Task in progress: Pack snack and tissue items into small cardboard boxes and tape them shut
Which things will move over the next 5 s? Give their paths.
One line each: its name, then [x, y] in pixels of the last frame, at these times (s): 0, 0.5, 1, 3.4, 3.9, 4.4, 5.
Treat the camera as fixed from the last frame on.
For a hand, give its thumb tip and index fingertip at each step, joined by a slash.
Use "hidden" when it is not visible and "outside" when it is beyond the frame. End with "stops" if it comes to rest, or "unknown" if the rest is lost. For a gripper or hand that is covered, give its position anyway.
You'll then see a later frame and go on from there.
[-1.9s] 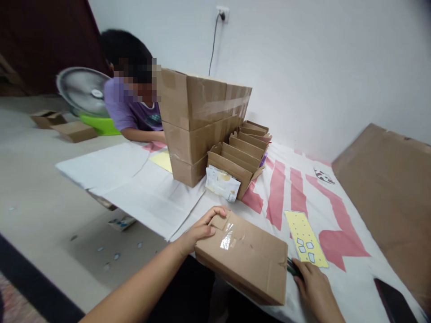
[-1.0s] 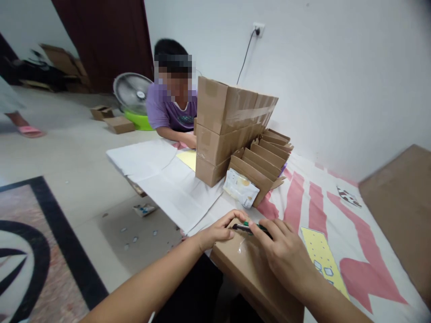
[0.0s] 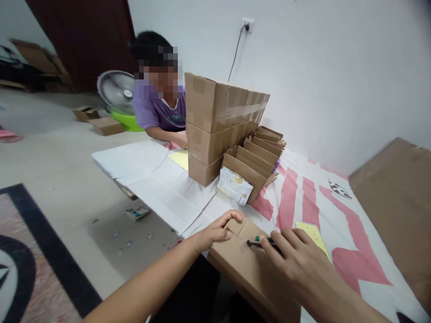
small cardboard box: [255, 269] [256, 268] [257, 265] [260, 260] [257, 249] [261, 249] [266, 267]
green and black utility knife: [268, 243] [291, 258] [328, 265] hidden hidden [313, 285] hidden
yellow snack box: hidden hidden hidden hidden hidden [257, 247] [260, 270]
left hand: [231, 238]/[240, 222] [231, 237]/[240, 221] [229, 237]/[239, 221] [231, 239]/[241, 222] [232, 225]/[236, 207] [225, 245]/[224, 241] [216, 270]/[249, 274]
right hand: [275, 252]/[262, 240] [306, 265]/[283, 254] [337, 275]/[321, 255] unknown

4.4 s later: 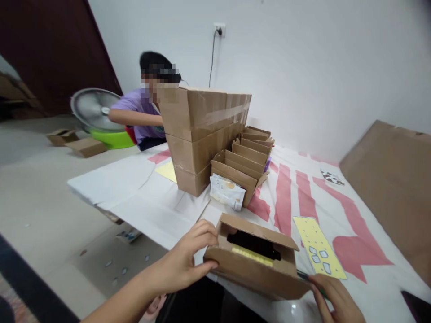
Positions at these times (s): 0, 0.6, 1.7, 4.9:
small cardboard box: [256, 257] [263, 277] [263, 253] [255, 230]
green and black utility knife: [317, 284] hidden hidden [336, 297]
yellow snack box: [252, 257] [257, 282] [262, 262] [269, 272]
left hand: [217, 261]/[215, 256] [209, 292]/[245, 290] [225, 260]/[218, 259] [221, 254]/[216, 219]
right hand: [316, 289]/[312, 278] outside/[276, 277] [297, 273]/[277, 259] [277, 300]/[272, 266]

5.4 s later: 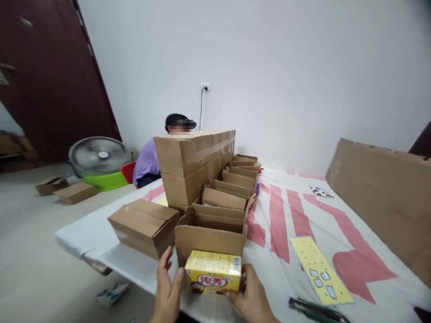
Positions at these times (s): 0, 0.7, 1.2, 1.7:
small cardboard box: [211, 235] [210, 223] [215, 219] [220, 214]
yellow snack box: [213, 272] [211, 261] [216, 256] [223, 246]
left hand: [184, 267]/[171, 248] [204, 262]/[187, 240] [208, 257]/[193, 236] [215, 247]/[202, 228]
right hand: [231, 293]/[236, 274] [233, 297]/[233, 273] [236, 291]/[239, 266] [238, 289]/[243, 262]

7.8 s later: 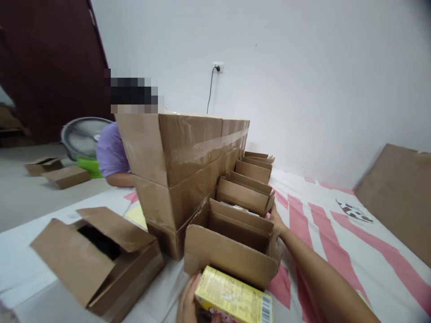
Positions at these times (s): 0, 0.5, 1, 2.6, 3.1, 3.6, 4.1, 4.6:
small cardboard box: hidden [233, 245] [232, 249] [239, 222] [236, 235] [231, 251] stops
yellow snack box: hidden [234, 302] [230, 303] [212, 275] [208, 290] [206, 294] stops
right hand: [256, 220]/[266, 193] [266, 219]/[271, 204] [260, 293]/[257, 241] [252, 254]/[270, 211] unknown

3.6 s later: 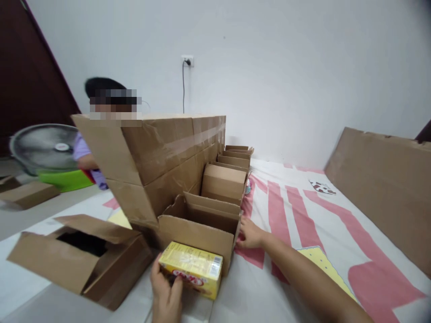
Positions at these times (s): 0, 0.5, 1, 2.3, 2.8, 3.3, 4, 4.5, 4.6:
yellow snack box: [191, 269] [193, 268] [193, 268] [198, 260] stops
small cardboard box: [84, 258] [84, 258] [84, 258] [84, 258] [94, 265] [132, 298] outside outside outside
left hand: [178, 269]/[160, 253] [176, 269]/[159, 253] [178, 268]/[160, 252] [175, 280]/[171, 253] [76, 235]/[82, 229] unknown
right hand: [236, 244]/[229, 224] [240, 224]/[237, 226] [241, 195]/[240, 198] outside outside outside outside outside outside

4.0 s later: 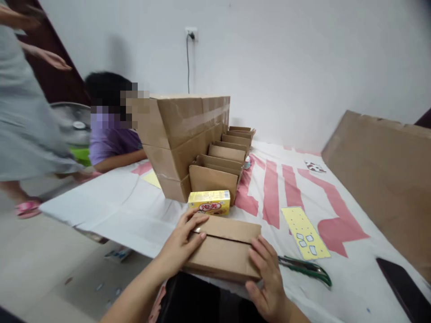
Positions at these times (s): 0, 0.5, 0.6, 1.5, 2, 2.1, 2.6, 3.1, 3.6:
green and black utility knife: [305, 268] [305, 268] [294, 262] [245, 222] [246, 216] [255, 219] [282, 257] [261, 273] [261, 273]
small cardboard box: [222, 246] [234, 247] [235, 247] [234, 255] [233, 255] [232, 254] [235, 248] [235, 249] [233, 255]
left hand: [202, 231]/[206, 219] [206, 234]/[216, 222] [206, 234]/[216, 222] [207, 236]/[213, 218] [206, 236]/[213, 218] [206, 237]/[213, 218] [206, 235]/[211, 213] stops
right hand: [251, 283]/[253, 251] [288, 258]/[285, 244] [288, 261]/[285, 250] [227, 228]/[216, 223] [229, 239]/[226, 236] [240, 240]/[236, 239] [293, 258]/[279, 253] [283, 233]/[277, 229] [212, 232]/[199, 232]

